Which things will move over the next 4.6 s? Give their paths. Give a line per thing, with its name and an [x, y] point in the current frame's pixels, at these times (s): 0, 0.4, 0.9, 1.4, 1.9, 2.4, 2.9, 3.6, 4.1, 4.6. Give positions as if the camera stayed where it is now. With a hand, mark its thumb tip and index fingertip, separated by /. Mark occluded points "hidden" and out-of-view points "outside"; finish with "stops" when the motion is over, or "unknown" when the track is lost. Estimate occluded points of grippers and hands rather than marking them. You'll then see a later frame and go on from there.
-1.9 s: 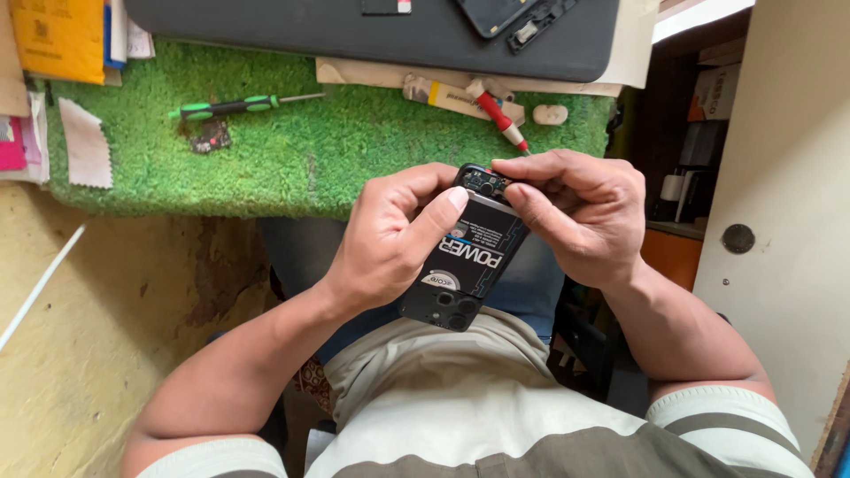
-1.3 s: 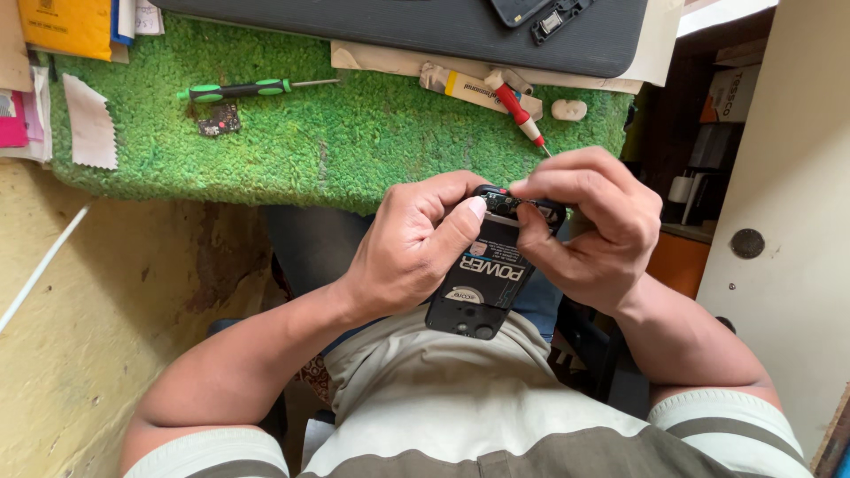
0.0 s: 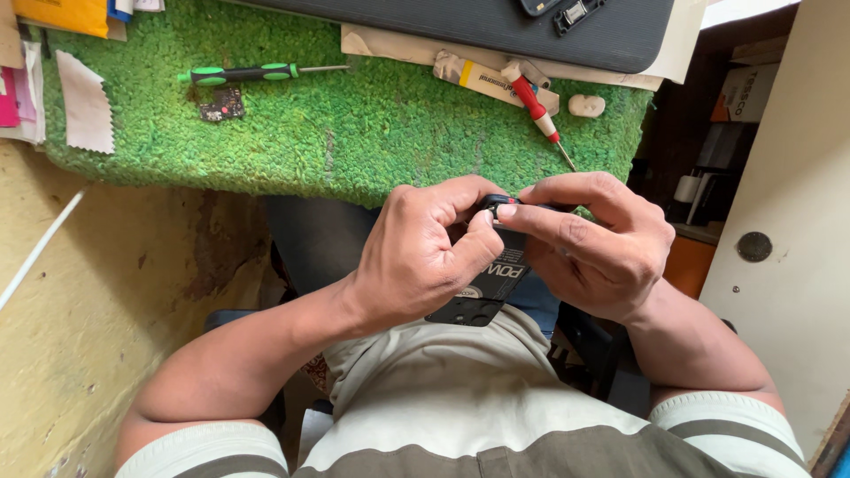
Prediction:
black smartphone with back cover removed: [494, 268] [501, 262] [512, 256] [515, 251] [514, 246] [516, 251] [518, 254] stops
left hand: [495, 221]/[505, 215] [497, 223]/[508, 212] [503, 234]/[520, 216] [507, 241]/[525, 217] [504, 246]/[527, 220] [507, 247]/[533, 214] [511, 251]/[536, 213] stops
right hand: [531, 223]/[509, 206] [529, 220]/[509, 211] [535, 219]/[518, 229] [535, 228]/[524, 238] [540, 226]/[527, 243] stops

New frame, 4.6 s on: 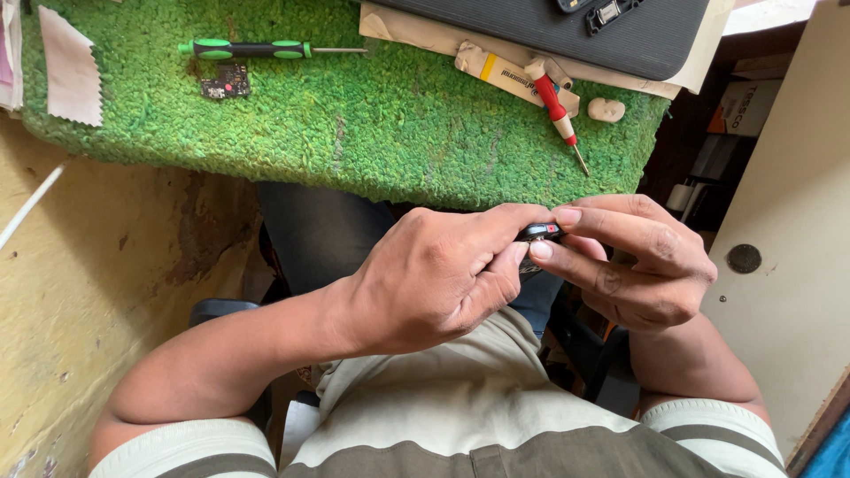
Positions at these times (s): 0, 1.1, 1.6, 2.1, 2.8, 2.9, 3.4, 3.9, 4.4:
black smartphone with back cover removed: [530, 258] [522, 243] [529, 254] [526, 253] [507, 261] [508, 260] [515, 261] [519, 262] [500, 214]
small blue circuit board: hidden hidden hidden [524, 219] [530, 213] [530, 214] [523, 219] [523, 222] [558, 181]
left hand: [527, 254]/[553, 212] [515, 255]/[536, 226] [516, 248]/[538, 214] [513, 225]/[533, 206] [512, 217]/[535, 210] [512, 217]/[534, 210] [511, 227]/[536, 211] [510, 231]/[534, 213] [506, 223]/[501, 191]
right hand: [549, 231]/[542, 248] [539, 240]/[530, 253] [563, 232]/[570, 235] [553, 218]/[573, 194] [561, 216]/[556, 190] [560, 213]/[555, 192] [558, 218]/[564, 195] [563, 218]/[570, 197] [582, 207]/[575, 166]

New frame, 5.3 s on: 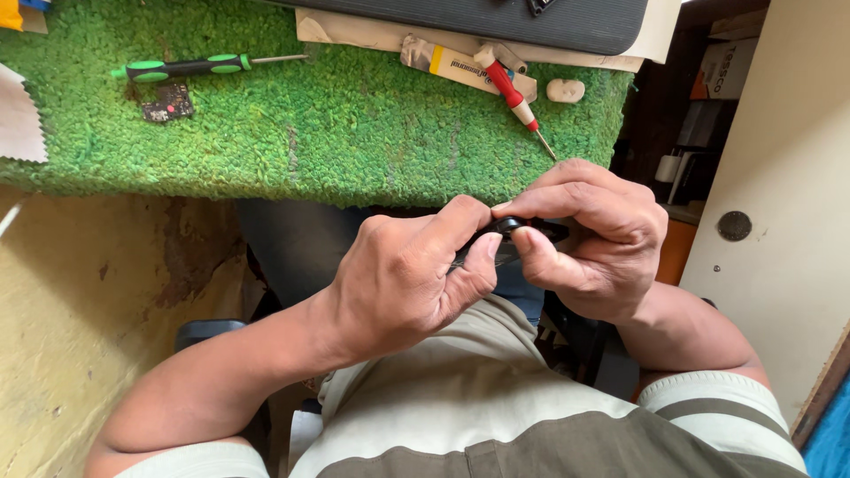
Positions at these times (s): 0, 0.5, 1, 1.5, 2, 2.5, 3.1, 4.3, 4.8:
black smartphone with back cover removed: [505, 236] [500, 240] [494, 258] [485, 276] [489, 275] [487, 275] [481, 273] [468, 276] [470, 276]
small blue circuit board: hidden hidden hidden [494, 219] [497, 221] [502, 221] [501, 212] [492, 205] [531, 211]
left hand: [499, 244]/[484, 230] [496, 248]/[474, 235] [484, 233]/[470, 227] [482, 224]/[472, 228] [486, 238]/[475, 234] [485, 261]/[478, 235] [478, 251]/[474, 229] [477, 246]/[477, 224] [476, 238]/[476, 229]
right hand: [518, 231]/[514, 207] [502, 239]/[508, 206] [510, 223]/[514, 191] [516, 219]/[514, 193] [514, 218]/[518, 195] [506, 228]/[512, 197] [529, 207]/[511, 191] [513, 203]/[532, 188] [536, 213]/[565, 199]

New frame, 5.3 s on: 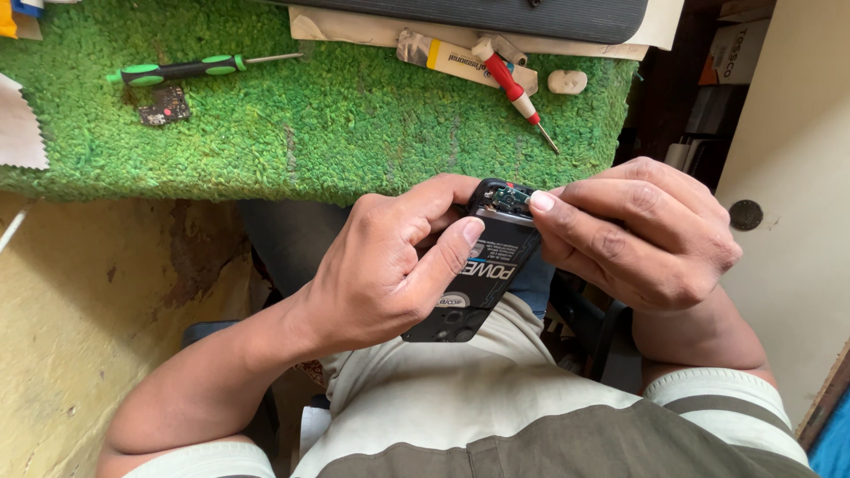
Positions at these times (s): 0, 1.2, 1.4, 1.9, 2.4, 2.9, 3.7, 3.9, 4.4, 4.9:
small blue circuit board: [511, 202] [506, 206] [504, 206] [503, 210] [504, 209] [498, 212] [502, 220] [502, 220] [494, 214] [489, 215]
left hand: [474, 226]/[494, 201] [479, 233]/[498, 202] [477, 234]/[496, 204] [478, 235]/[499, 201] [480, 237]/[497, 205] [475, 237]/[492, 211] [476, 246]/[496, 219] [477, 246]/[498, 220] [473, 237]/[485, 217] [471, 236]/[486, 217]
right hand: [536, 195]/[538, 191] [533, 202]/[535, 201] [535, 201]/[535, 197] [537, 200]/[532, 199] [528, 204]/[535, 202] [546, 233]/[512, 208] [537, 230]/[522, 217] [542, 226]/[520, 212] [535, 238]/[503, 210] [522, 237]/[499, 214]

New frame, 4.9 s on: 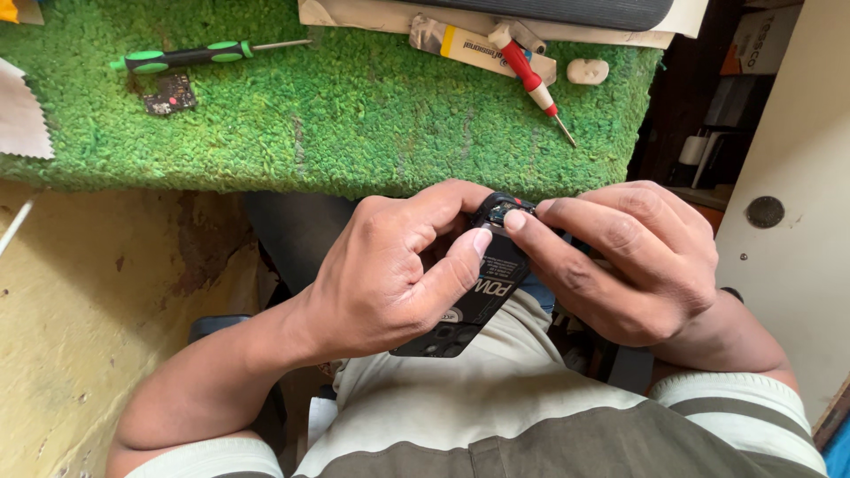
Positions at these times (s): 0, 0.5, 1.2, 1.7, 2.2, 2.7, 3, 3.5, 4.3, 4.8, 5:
black smartphone with back cover removed: [482, 279] [478, 290] [478, 295] [492, 278] [484, 269] [472, 251] [469, 252] [492, 261] [472, 254] [483, 273] [480, 271]
small blue circuit board: [502, 214] [501, 218] [505, 224] [506, 234] [502, 234] hidden hidden hidden [507, 211] [502, 222] [494, 211]
left hand: [482, 235]/[499, 215] [485, 242]/[502, 224] [486, 248]/[505, 231] [488, 255]/[505, 230] [485, 254]/[474, 238] [490, 252]/[479, 230] [491, 250]/[480, 232] [491, 255]/[485, 229] [478, 231]/[470, 214] [482, 232]/[479, 219] [480, 221]/[477, 213]
right hand: [536, 236]/[513, 213] [527, 231]/[509, 219] [528, 229]/[515, 218] [519, 243]/[541, 220] [513, 237]/[508, 216] [516, 244]/[515, 216] [516, 246]/[516, 213] [522, 251]/[519, 216] [526, 214]/[527, 182] [515, 224]/[535, 200] [525, 211]/[535, 168]

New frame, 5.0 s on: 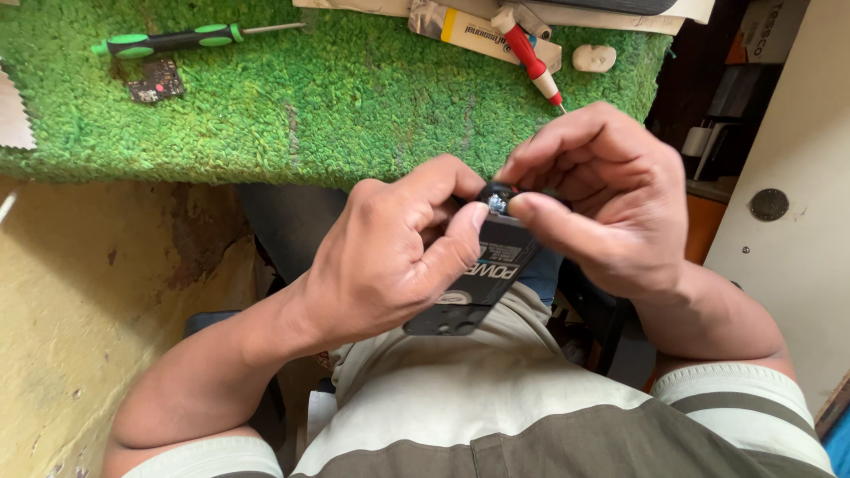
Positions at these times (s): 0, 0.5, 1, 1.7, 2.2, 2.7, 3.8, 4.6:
black smartphone with back cover removed: [483, 266] [502, 148] [528, 164] [528, 180] [529, 184] [525, 184] [550, 115] [543, 120]
small blue circuit board: [498, 203] [441, 114] [452, 160] [449, 175] [455, 181] [452, 181] [501, 196] [497, 206]
left hand: [484, 213]/[481, 206] [430, 145]/[430, 146] [445, 167]/[462, 129] [447, 193]/[455, 158] [450, 194]/[458, 164] [448, 191]/[449, 171] [468, 204]/[491, 186] [477, 223]/[494, 207]
right hand: [530, 203]/[541, 158] [479, 237]/[538, 91] [548, 217]/[522, 116] [559, 219]/[519, 144] [560, 219]/[518, 154] [559, 222]/[511, 153] [539, 115]/[521, 100] [540, 130]/[519, 115]

